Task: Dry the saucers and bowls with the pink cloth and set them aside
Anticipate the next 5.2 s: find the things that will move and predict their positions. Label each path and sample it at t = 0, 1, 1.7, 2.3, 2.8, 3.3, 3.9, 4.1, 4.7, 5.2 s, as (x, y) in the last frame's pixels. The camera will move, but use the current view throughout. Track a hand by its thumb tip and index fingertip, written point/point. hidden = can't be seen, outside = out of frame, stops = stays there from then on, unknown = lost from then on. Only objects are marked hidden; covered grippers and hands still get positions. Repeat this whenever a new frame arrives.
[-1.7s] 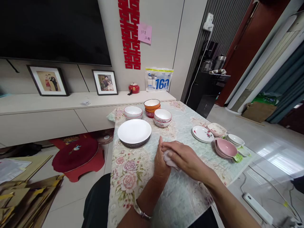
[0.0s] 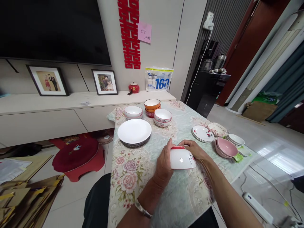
white bowl with red rim and floral print: (182, 158) (176, 153) (173, 153) (174, 152) (178, 154) (183, 156) (184, 159) (183, 159) (176, 155) (170, 158)
pink cloth: (198, 165) (188, 161) (186, 160) (182, 144) (187, 146) (192, 149) (191, 148) (194, 152) (178, 144) (170, 144)
left hand: (174, 157)/(170, 139) (168, 157)/(162, 137) (165, 156)/(159, 137) (169, 154)/(163, 138) (172, 152)/(161, 138) (173, 157)/(168, 139) (175, 159)/(170, 140) (176, 158)/(170, 139) (172, 157)/(165, 139) (171, 153)/(163, 139)
right hand: (179, 145)/(179, 148) (185, 143)/(182, 145) (186, 146)/(180, 144) (187, 149)/(180, 138) (168, 152)/(166, 154) (184, 143)/(183, 146) (183, 145)/(182, 146) (187, 148)/(187, 149) (186, 149)/(179, 146) (176, 152)/(169, 150)

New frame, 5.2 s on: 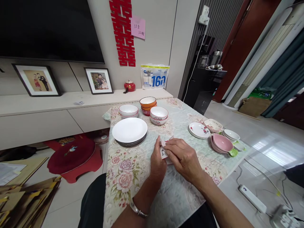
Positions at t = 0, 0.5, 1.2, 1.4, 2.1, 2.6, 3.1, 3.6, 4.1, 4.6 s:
white bowl with red rim and floral print: (166, 155) (170, 151) (168, 151) (169, 157) (179, 156) (178, 155) (174, 152) (172, 152) (168, 148) (166, 142)
pink cloth: (165, 142) (185, 145) (172, 140) (163, 146) (180, 142) (173, 140) (174, 137) (166, 137) (183, 150) (180, 146)
left hand: (167, 151)/(159, 136) (161, 153)/(155, 137) (163, 152)/(159, 137) (168, 152)/(160, 137) (169, 155)/(164, 137) (168, 157)/(163, 137) (165, 156)/(160, 137) (164, 156)/(161, 137) (162, 150)/(160, 140) (158, 140)/(158, 136)
right hand: (171, 149)/(164, 148) (178, 148)/(178, 139) (176, 148)/(170, 139) (170, 149)/(164, 151) (185, 144)/(185, 148) (179, 142)/(178, 146) (181, 140)/(178, 142) (176, 136)/(171, 137) (181, 135)/(174, 135) (178, 141)/(172, 134)

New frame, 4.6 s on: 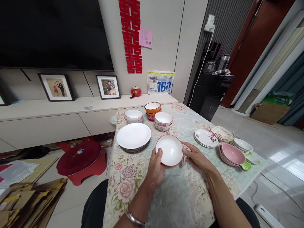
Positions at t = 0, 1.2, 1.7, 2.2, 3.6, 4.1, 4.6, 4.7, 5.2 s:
white bowl with red rim and floral print: (169, 150) (172, 153) (168, 151) hidden (170, 150) (169, 150) (173, 154) (173, 158) (177, 153)
pink cloth: (184, 156) (170, 158) (166, 160) (166, 161) (166, 159) (167, 160) (170, 159) (170, 156) (174, 167)
left hand: (161, 148)/(161, 143) (165, 153)/(160, 144) (163, 151)/(160, 145) unknown
right hand: (182, 150)/(176, 142) (170, 165)/(163, 156) (171, 168)/(164, 167) (172, 167)/(166, 169) (166, 166)/(161, 163) (166, 167)/(161, 164) (171, 164)/(167, 168) (173, 158)/(170, 159) (170, 159)/(168, 154)

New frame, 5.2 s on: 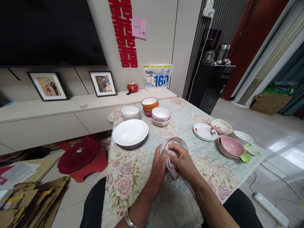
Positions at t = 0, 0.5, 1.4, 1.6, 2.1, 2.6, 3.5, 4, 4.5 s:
white bowl with red rim and floral print: (175, 148) (170, 152) (173, 151) (175, 151) (170, 157) (171, 151) (168, 151) (171, 159) (167, 151)
pink cloth: (171, 162) (188, 142) (182, 153) (182, 157) (173, 144) (181, 154) (179, 157) (172, 147) (178, 155)
left hand: (166, 150)/(169, 143) (165, 148)/(167, 145) (178, 164)/(168, 140) (180, 165)/(169, 140) (174, 162)/(162, 140) (174, 159)/(159, 139) (171, 156)/(156, 140) (177, 163)/(164, 140) (168, 155)/(155, 140)
right hand: (167, 155)/(166, 150) (184, 143)/(187, 137) (180, 143)/(177, 147) (184, 143)/(181, 142) (183, 151)/(174, 142) (177, 145)/(174, 146) (175, 147)/(171, 147) (183, 153)/(174, 144) (173, 147)/(169, 145)

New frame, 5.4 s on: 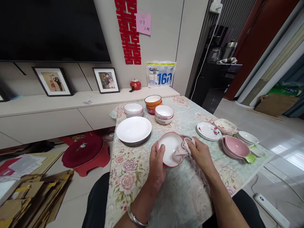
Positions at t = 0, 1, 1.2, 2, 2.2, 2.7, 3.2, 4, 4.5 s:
white bowl with red rim and floral print: (170, 149) (177, 148) (175, 149) (174, 146) (173, 144) (171, 145) (172, 145) (171, 143) (168, 146)
pink cloth: (184, 149) (172, 155) (173, 156) (169, 156) (168, 153) (168, 151) (168, 150) (164, 149) (193, 141)
left hand: (162, 144)/(161, 140) (169, 149)/(166, 140) (169, 149)/(165, 140) (162, 145)/(162, 140) (166, 146)/(162, 140) (164, 144)/(164, 140) (163, 144)/(163, 140) (167, 146)/(161, 139) (159, 143)/(161, 138)
right hand: (187, 140)/(185, 143) (171, 155)/(165, 154) (175, 154)/(171, 157) (174, 167)/(167, 164) (173, 162)/(168, 161) (176, 161)/(168, 161) (175, 162)/(167, 162) (172, 160)/(166, 160) (195, 140)/(193, 141)

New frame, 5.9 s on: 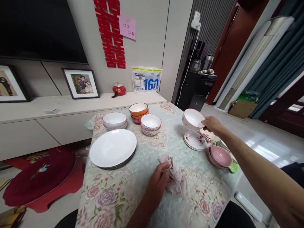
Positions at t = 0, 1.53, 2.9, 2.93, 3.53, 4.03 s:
pink cloth: (174, 176) (176, 167) (174, 173) (174, 173) (174, 177) (176, 180)
white bowl with red rim: (151, 122) (151, 122) (150, 122) (151, 122) (152, 121) (163, 149)
left hand: (168, 169)/(170, 165) (170, 170)/(171, 167) (170, 175)/(172, 168) (170, 175)/(172, 168) (169, 169)/(171, 166) (153, 159)/(153, 150)
right hand: (201, 124)/(201, 126) (201, 119)/(202, 120) (157, 120)/(160, 124) (156, 121)/(159, 125) (158, 122)/(160, 122) (174, 146)/(172, 147)

